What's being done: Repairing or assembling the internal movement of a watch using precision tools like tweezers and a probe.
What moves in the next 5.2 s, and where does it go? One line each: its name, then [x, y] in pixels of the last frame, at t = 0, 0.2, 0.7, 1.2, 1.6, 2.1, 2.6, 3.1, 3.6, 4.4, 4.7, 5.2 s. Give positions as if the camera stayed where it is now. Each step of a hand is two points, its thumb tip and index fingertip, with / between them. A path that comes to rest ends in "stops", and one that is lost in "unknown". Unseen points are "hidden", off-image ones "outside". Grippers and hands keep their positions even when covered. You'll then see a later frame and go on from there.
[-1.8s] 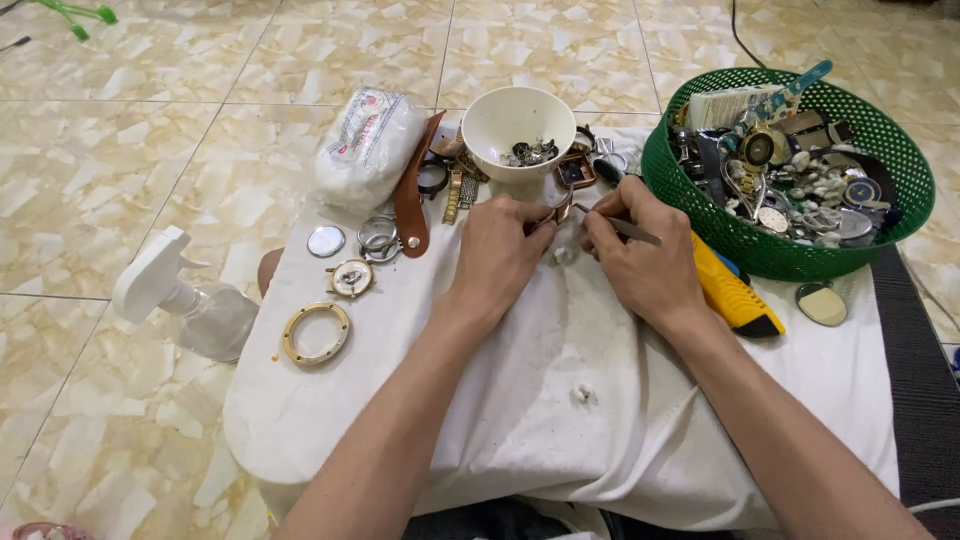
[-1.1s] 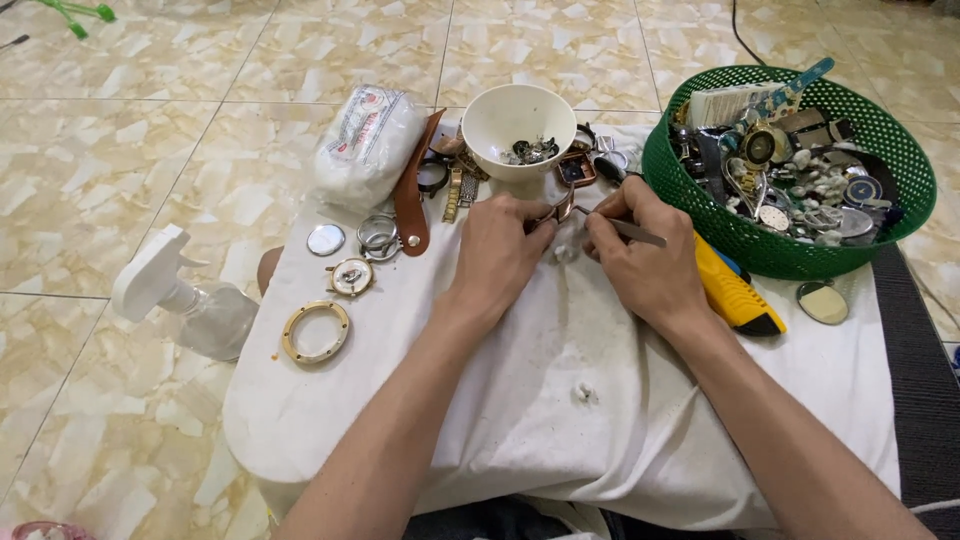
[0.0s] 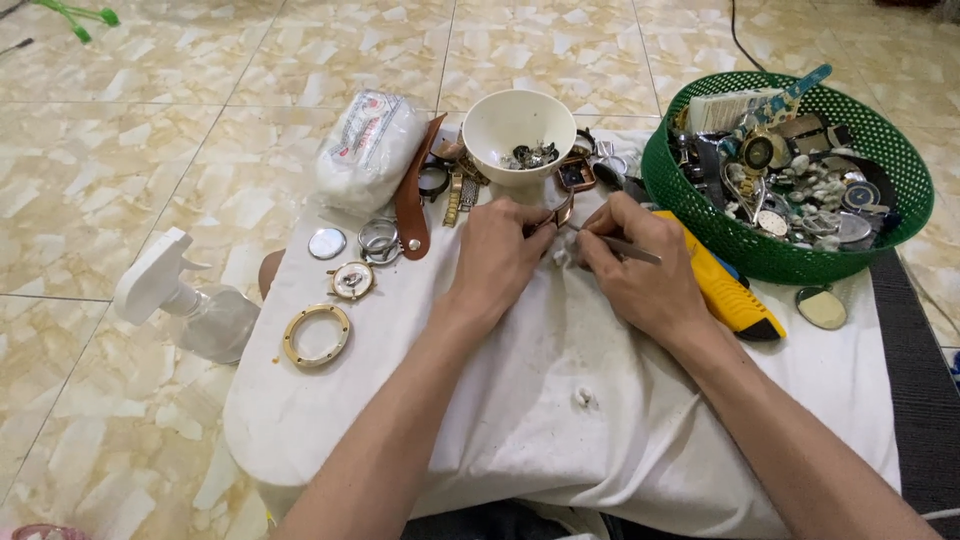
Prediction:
metal tweezers: [617, 243] [616, 243] [621, 241] [621, 234] [623, 228] [621, 223] [623, 223] [624, 222] [646, 249] [648, 242] [609, 244] [612, 241]
small cotton wad: [562, 258] [562, 258] [562, 258] [562, 258] [562, 258] [562, 258] [562, 258] [562, 258] [562, 258] [579, 225] [565, 221] hidden
left hand: [549, 230]/[557, 219] [548, 231]/[554, 217] [547, 230]/[553, 216] [549, 229]/[555, 218] [545, 232]/[554, 218] [548, 232]/[552, 216] [551, 235]/[553, 220] [551, 236]/[556, 219] [547, 232]/[552, 218] [546, 228]/[546, 217] [548, 229]/[551, 223] [544, 228]/[548, 237]
right hand: [583, 238]/[590, 242] [583, 238]/[587, 241] [585, 237]/[589, 239] [591, 229]/[590, 235] [596, 224]/[590, 232] [597, 218]/[593, 225] [599, 216]/[595, 226] [600, 218]/[596, 227] [602, 245]/[610, 248] [614, 240]/[613, 242] [587, 240]/[592, 238] [581, 231]/[586, 234]

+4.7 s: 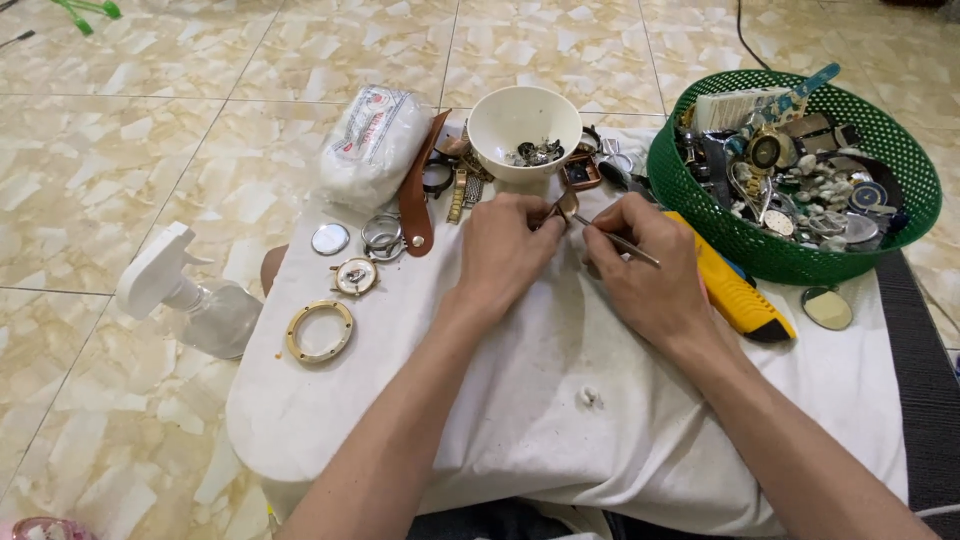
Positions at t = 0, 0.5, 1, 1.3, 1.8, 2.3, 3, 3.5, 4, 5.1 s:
rose-gold rectangular watch case: [564, 206] [565, 205] [561, 204] [557, 205] [557, 200] [563, 199] [562, 205] [559, 215] [558, 215] [546, 229]
metal tweezers: [615, 239] [618, 235] [632, 226] [629, 231] [631, 227] [629, 228] [624, 229] [618, 230] [615, 231] [609, 232]
left hand: [553, 223]/[555, 217] [549, 223]/[553, 231] [561, 220]/[562, 218] [556, 210]/[561, 212] [552, 203]/[559, 216] [543, 197]/[556, 215] [544, 202]/[558, 224] [555, 209]/[564, 229] [550, 206]/[553, 226] [543, 212]/[539, 232]

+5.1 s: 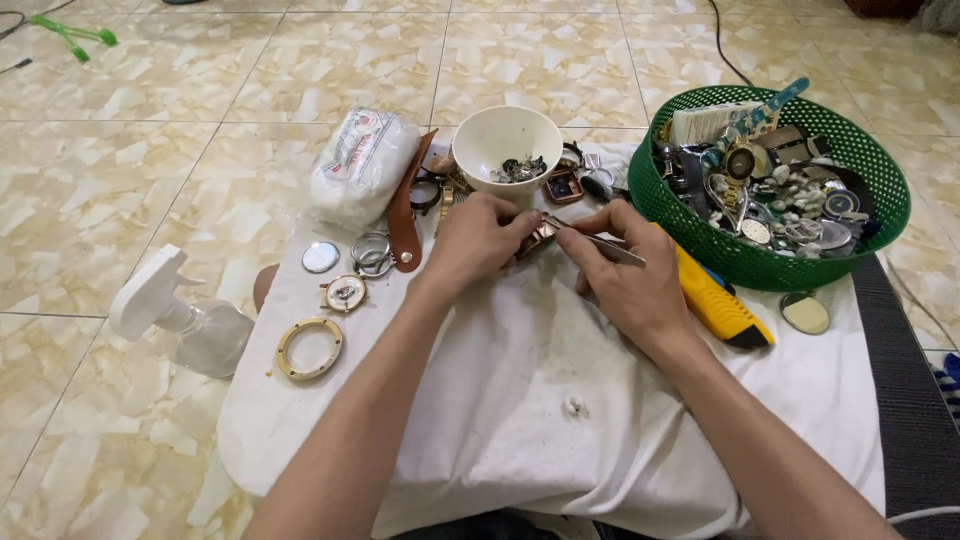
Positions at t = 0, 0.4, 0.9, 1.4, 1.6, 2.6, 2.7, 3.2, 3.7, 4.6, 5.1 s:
rose-gold rectangular watch case: [534, 237] [531, 231] [535, 231] [535, 233] [543, 227] [543, 223] [545, 220] [546, 220] [541, 215] [539, 219] [541, 224]
metal tweezers: [594, 240] [588, 213] [607, 231] [585, 239] [593, 235] [597, 242] [598, 235] [595, 237] [589, 240] [579, 253] [576, 255]
left hand: [530, 220]/[527, 240] [528, 212]/[524, 237] [530, 213]/[525, 240] [527, 216]/[530, 234] [540, 228]/[535, 233] [545, 217]/[534, 234] [544, 225]/[535, 236] [546, 225]/[543, 226] [531, 217]/[531, 230] [530, 217]/[533, 236] [525, 210]/[521, 247]
right hand: [563, 236]/[572, 233] [601, 214]/[585, 201] [614, 242]/[593, 213] [582, 240]/[578, 231] [590, 234]/[584, 232] [602, 233]/[601, 247] [605, 227]/[599, 236] [597, 236]/[594, 241] [591, 235]/[588, 240] [577, 252]/[571, 251] [574, 252]/[569, 250]

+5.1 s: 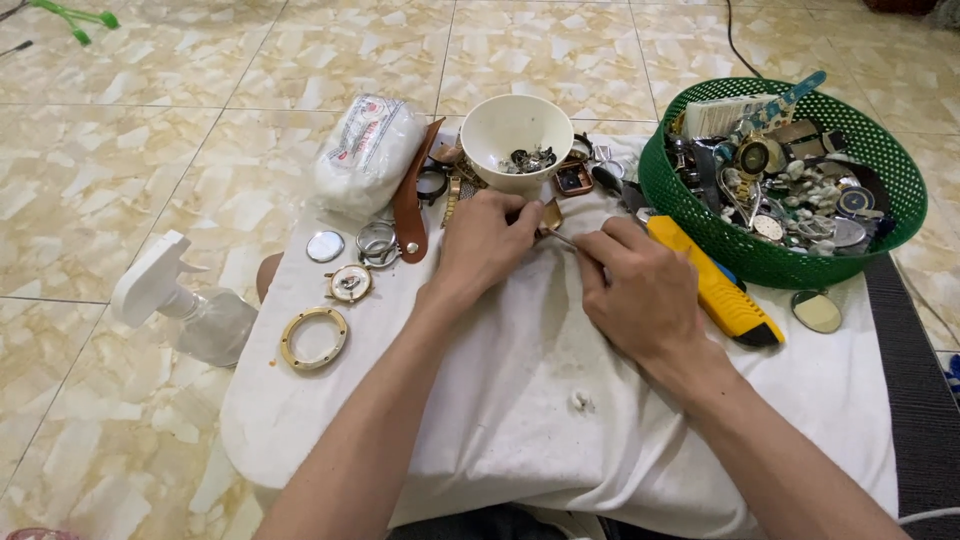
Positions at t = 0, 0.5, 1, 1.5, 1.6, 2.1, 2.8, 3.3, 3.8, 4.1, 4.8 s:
metal tweezers: [583, 251] [592, 234] [591, 235] [596, 233] [598, 231] [592, 248] [601, 234] [603, 236] [609, 234] [604, 236] [600, 231]
left hand: [532, 205]/[527, 243] [532, 207]/[530, 230] [535, 209]/[526, 238] [555, 239]/[535, 222] [558, 233]/[538, 224] [563, 236]/[542, 238] [563, 238]/[545, 238] [563, 236]/[549, 232] [560, 235]/[546, 228] [562, 237]/[561, 215] [558, 237]/[560, 211]
right hand: [582, 248]/[576, 245] [593, 230]/[585, 228] [591, 234]/[585, 235] [592, 230]/[589, 233] [592, 229]/[588, 229] [574, 242]/[572, 245] [590, 230]/[583, 229] [603, 236]/[596, 235] [609, 237]/[605, 232] [602, 235]/[594, 230] [596, 233]/[591, 225]

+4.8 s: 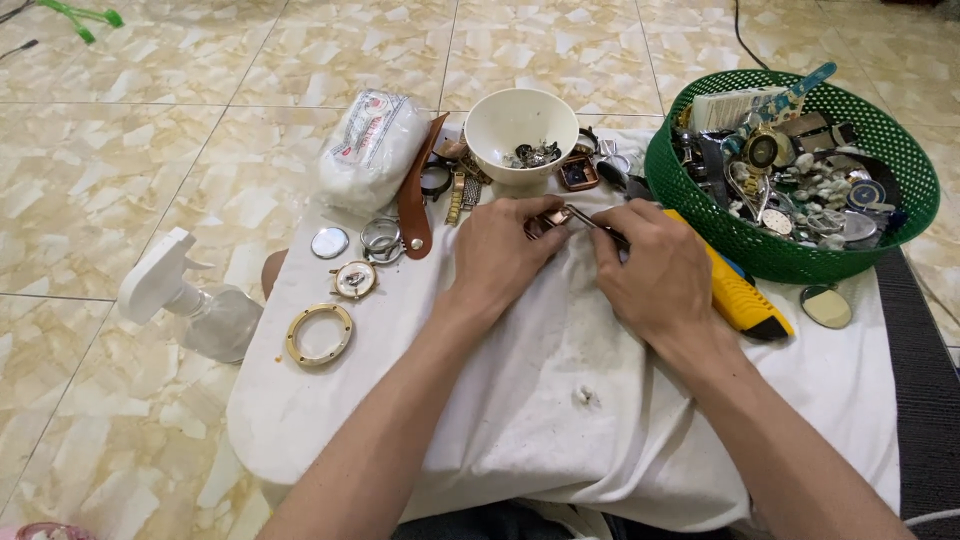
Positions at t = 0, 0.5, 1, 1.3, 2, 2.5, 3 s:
left hand: [560, 234]/[562, 208] [561, 229]/[539, 214] [559, 230]/[542, 213] [557, 232]/[533, 217] [556, 223]/[535, 200] [548, 221]/[549, 204] [553, 227]/[550, 219]
right hand: [598, 230]/[593, 222] [593, 227]/[588, 227] [581, 230]/[575, 231] [586, 225]/[580, 225] [591, 230]/[590, 229] [605, 228]/[601, 225] [597, 231]/[591, 229]

